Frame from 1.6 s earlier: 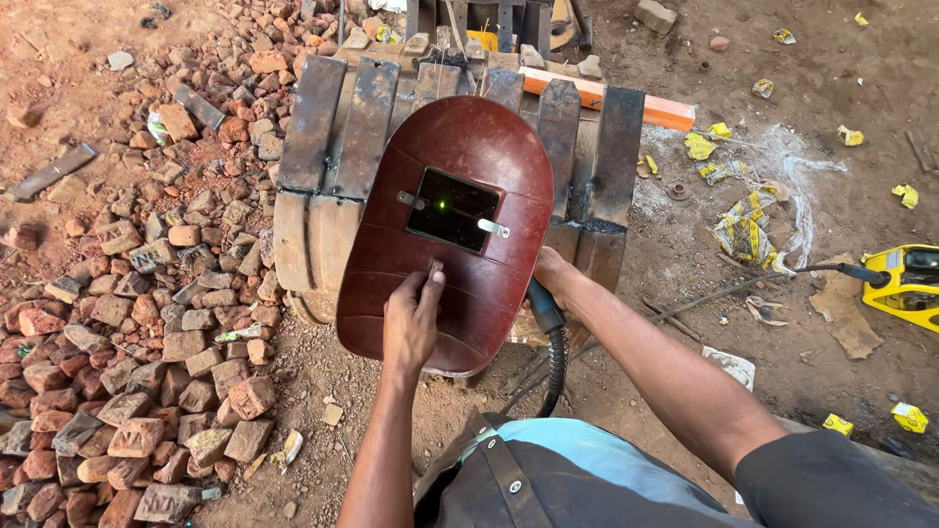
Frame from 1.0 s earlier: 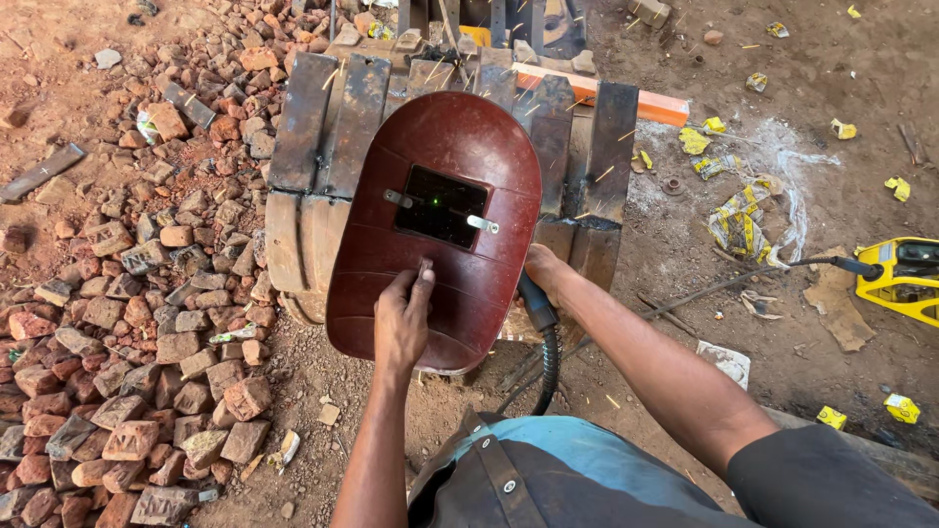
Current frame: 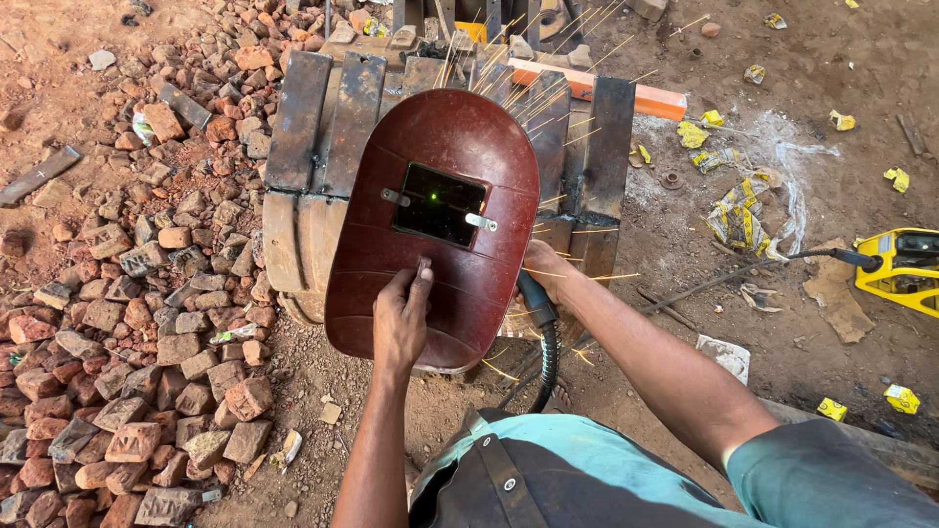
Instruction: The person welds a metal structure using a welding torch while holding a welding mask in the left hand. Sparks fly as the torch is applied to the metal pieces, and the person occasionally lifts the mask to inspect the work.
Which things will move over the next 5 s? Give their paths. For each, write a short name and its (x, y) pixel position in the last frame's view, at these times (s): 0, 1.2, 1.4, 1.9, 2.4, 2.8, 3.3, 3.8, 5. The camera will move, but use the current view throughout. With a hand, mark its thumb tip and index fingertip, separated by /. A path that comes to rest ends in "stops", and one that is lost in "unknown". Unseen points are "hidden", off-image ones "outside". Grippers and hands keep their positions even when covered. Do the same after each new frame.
right hand: (501, 243)/(497, 263) (503, 243)/(499, 268) (503, 242)/(500, 267) (504, 242)/(501, 268) (503, 238)/(499, 266) (504, 240)/(503, 268) (509, 244)/(502, 270) (506, 242)/(504, 268) (516, 232)/(510, 269)

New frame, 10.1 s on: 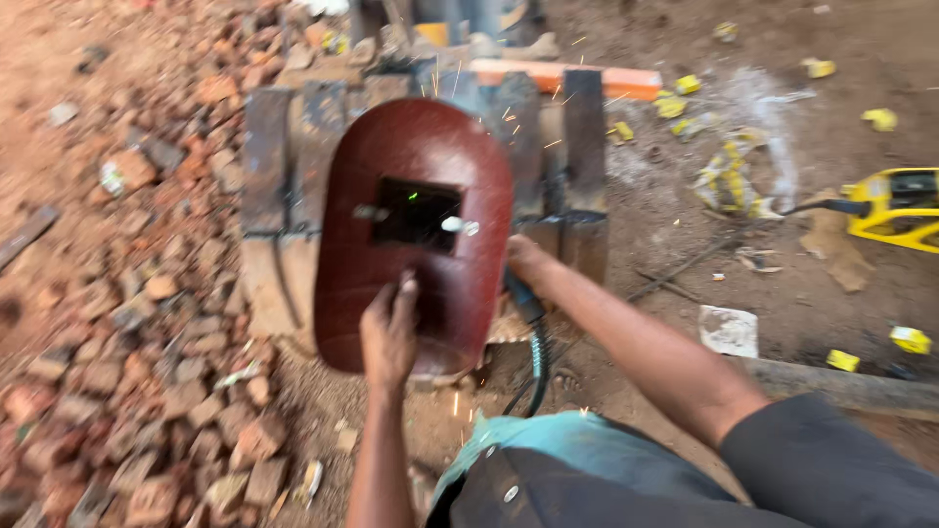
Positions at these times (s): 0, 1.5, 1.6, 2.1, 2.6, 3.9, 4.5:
dark red welding mask: (414, 238) (313, 252) (328, 247) (413, 232) (424, 232) stops
blue-handled welding torch: (518, 290) (508, 268) (509, 268) (515, 282) stops
left hand: (408, 284)/(418, 294) (334, 287)/(356, 298) (344, 286)/(364, 295) (410, 276)/(419, 292) (420, 276)/(430, 294) stops
right hand: (490, 245)/(483, 266) (498, 226)/(488, 260) (497, 227)/(489, 260) (495, 226)/(490, 264) stops

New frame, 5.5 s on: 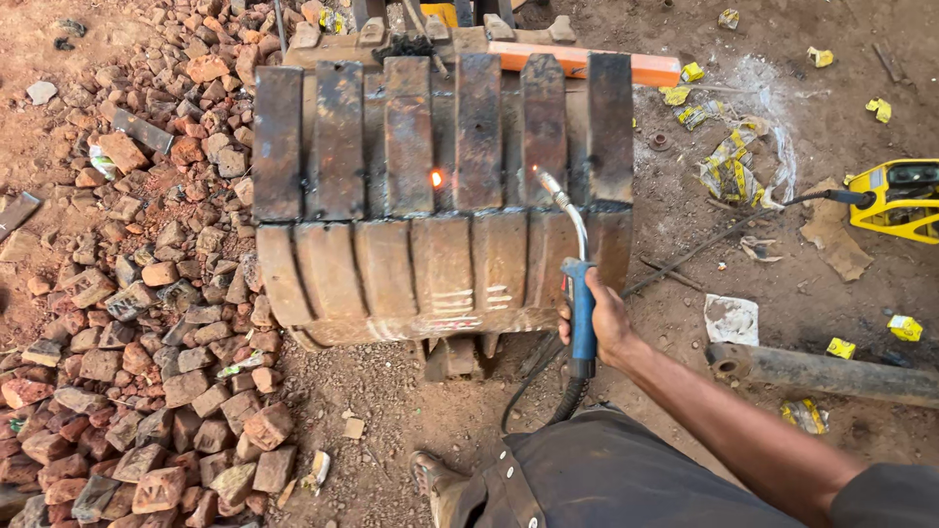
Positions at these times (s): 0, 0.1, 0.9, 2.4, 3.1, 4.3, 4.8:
dark red welding mask: hidden hidden (255, 458) (222, 351) (156, 268) (180, 202) (266, 201)
blue-handled welding torch: (581, 304) (571, 299) (571, 257) (349, 332) (402, 341) (424, 327) (427, 324)
left hand: (416, 448)/(433, 460) (417, 451)/(432, 465) (336, 424)/(337, 444) (228, 350)/(230, 378) (166, 292)/(177, 308) (190, 234)/(200, 257) (243, 235)/(267, 255)
right hand: (594, 268)/(564, 290) (588, 260)/(563, 285) (604, 214)/(577, 211) (361, 310)/(385, 289) (402, 297)/(403, 323) (420, 282)/(419, 300) (418, 279)/(426, 308)

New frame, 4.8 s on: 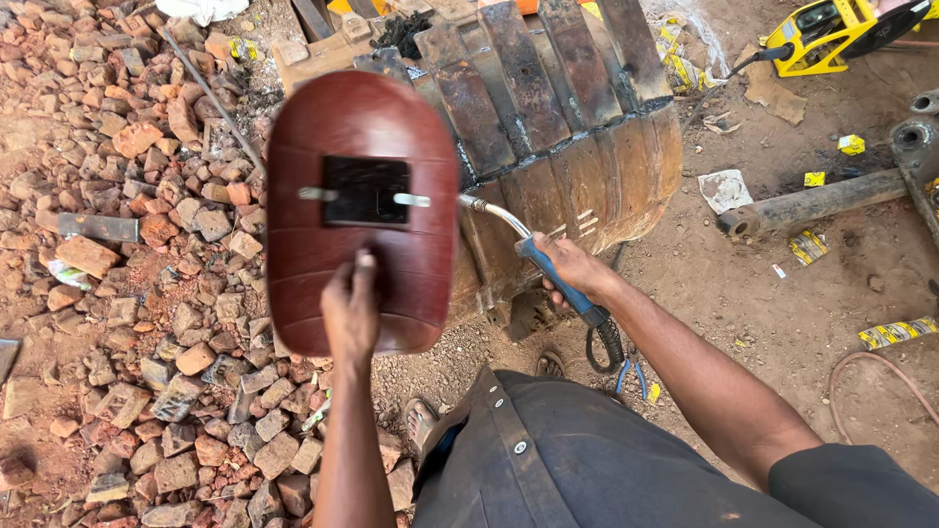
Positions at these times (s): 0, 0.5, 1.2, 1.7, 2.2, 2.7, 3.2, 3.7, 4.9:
dark red welding mask: (362, 214) (439, 225) (435, 223) (433, 222) stops
left hand: (361, 256)/(377, 272) (430, 258)/(427, 265) (427, 256)/(425, 263) (425, 258)/(423, 267) (426, 256)/(426, 269) (423, 257)/(423, 271) (425, 260)/(425, 273) stops

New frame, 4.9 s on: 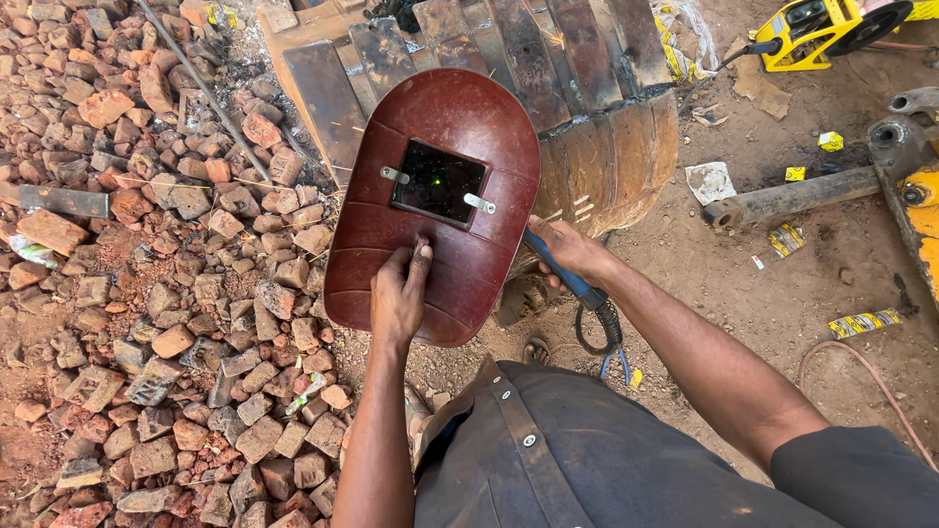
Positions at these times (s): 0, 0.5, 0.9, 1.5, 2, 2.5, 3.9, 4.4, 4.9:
dark red welding mask: (433, 207) (432, 208) (431, 208) (432, 213) (274, 307) (283, 358) (373, 297) (425, 223) (485, 194)
blue-handled welding torch: (555, 261) (555, 262) (555, 262) (555, 263) (581, 255) (603, 252) (558, 188) (554, 194) (567, 200)
left hand: (425, 246)/(424, 261) (425, 247)/(425, 260) (425, 247)/(423, 260) (425, 254)/(424, 268) (312, 334)/(340, 351) (321, 381)/(350, 388) (405, 318)/(434, 316) (450, 261)/(449, 266) (504, 226)/(498, 244)
right hand: (534, 219)/(536, 255) (532, 218)/(531, 253) (533, 217)/(535, 250) (530, 218)/(532, 254) (567, 210)/(550, 240) (598, 219)/(579, 209) (543, 165)/(517, 163) (534, 169)/(513, 170) (533, 164)/(525, 184)

